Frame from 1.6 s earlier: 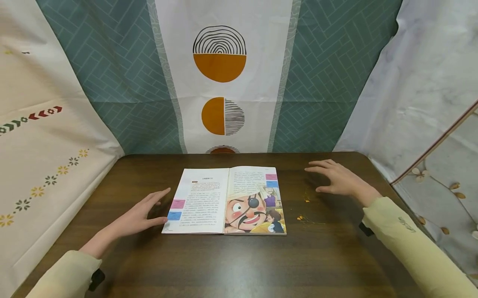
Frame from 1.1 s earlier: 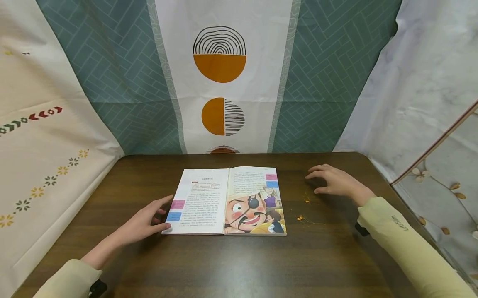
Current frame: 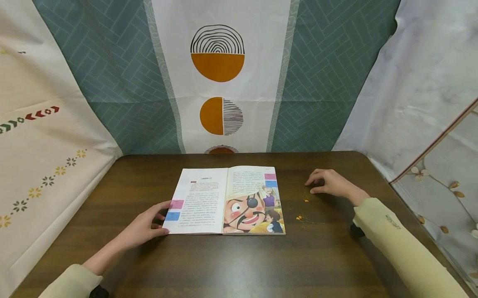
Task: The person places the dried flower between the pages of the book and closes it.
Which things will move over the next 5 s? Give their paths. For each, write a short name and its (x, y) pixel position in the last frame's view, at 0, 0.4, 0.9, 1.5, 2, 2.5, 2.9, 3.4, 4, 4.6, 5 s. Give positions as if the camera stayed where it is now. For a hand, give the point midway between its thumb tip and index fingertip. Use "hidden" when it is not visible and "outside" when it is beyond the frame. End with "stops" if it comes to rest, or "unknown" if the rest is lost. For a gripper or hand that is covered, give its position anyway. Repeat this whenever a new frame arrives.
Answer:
small yellow dried flower: (306, 198) (306, 198) (307, 198) (302, 195) (300, 187) (290, 174) (279, 169) (261, 168) (236, 166) (215, 173) (205, 182)
right hand: (307, 189) (306, 188) (306, 188) (305, 186) (303, 181) (293, 167) (283, 161) (264, 158) (238, 157) (218, 164) (208, 173)

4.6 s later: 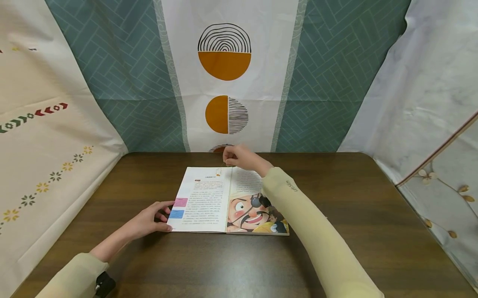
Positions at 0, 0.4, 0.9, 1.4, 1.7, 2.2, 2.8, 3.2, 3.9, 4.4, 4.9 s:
small yellow dried flower: (220, 171) (210, 181) (206, 194) (208, 200) stops
right hand: (223, 163) (213, 171) (209, 183) (210, 190) (210, 190) (210, 190) (210, 190) (210, 190) (207, 186) (210, 179) (230, 178)

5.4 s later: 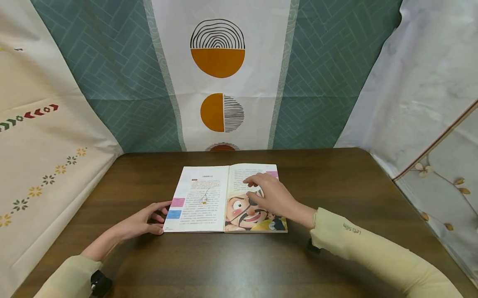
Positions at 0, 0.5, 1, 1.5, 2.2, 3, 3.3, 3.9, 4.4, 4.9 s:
right hand: (243, 189) (251, 208) (259, 224) (267, 228) (270, 226) (277, 214) (277, 209) (274, 196) (267, 180) (246, 171)

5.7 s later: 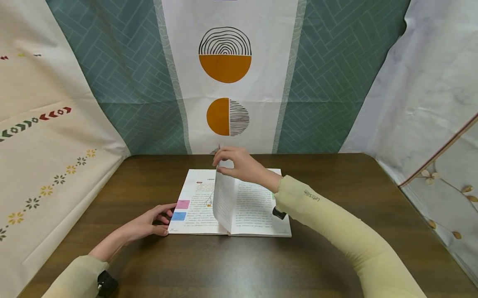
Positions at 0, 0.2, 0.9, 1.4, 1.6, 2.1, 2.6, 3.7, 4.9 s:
right hand: (213, 168) (204, 170) (184, 185) (183, 195) (183, 195) (183, 198) (185, 201) (227, 199) (288, 199)

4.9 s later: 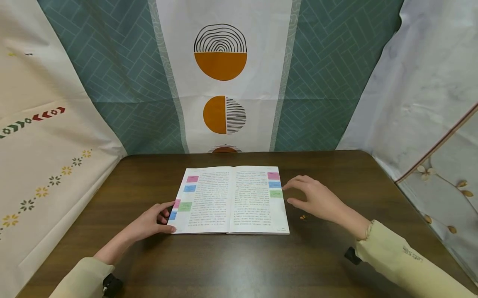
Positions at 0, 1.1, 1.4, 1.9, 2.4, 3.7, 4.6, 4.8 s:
long-stemmed yellow dried flower: (305, 218) (305, 218) (305, 218) (308, 219) (308, 223) (307, 215) (281, 187) (276, 183)
right hand: (285, 197) (324, 218) (327, 224) (327, 225) (326, 224) (326, 213) (298, 185) (292, 181)

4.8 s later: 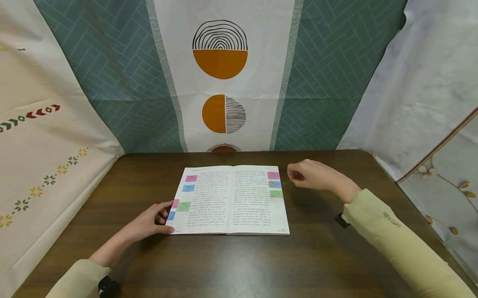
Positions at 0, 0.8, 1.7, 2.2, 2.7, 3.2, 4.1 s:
long-stemmed yellow dried flower: (276, 183) (255, 169) (241, 171) (242, 177) (242, 181) stops
right hand: (293, 181) (271, 173) (255, 175) (254, 182) (254, 185) (255, 185) (277, 206)

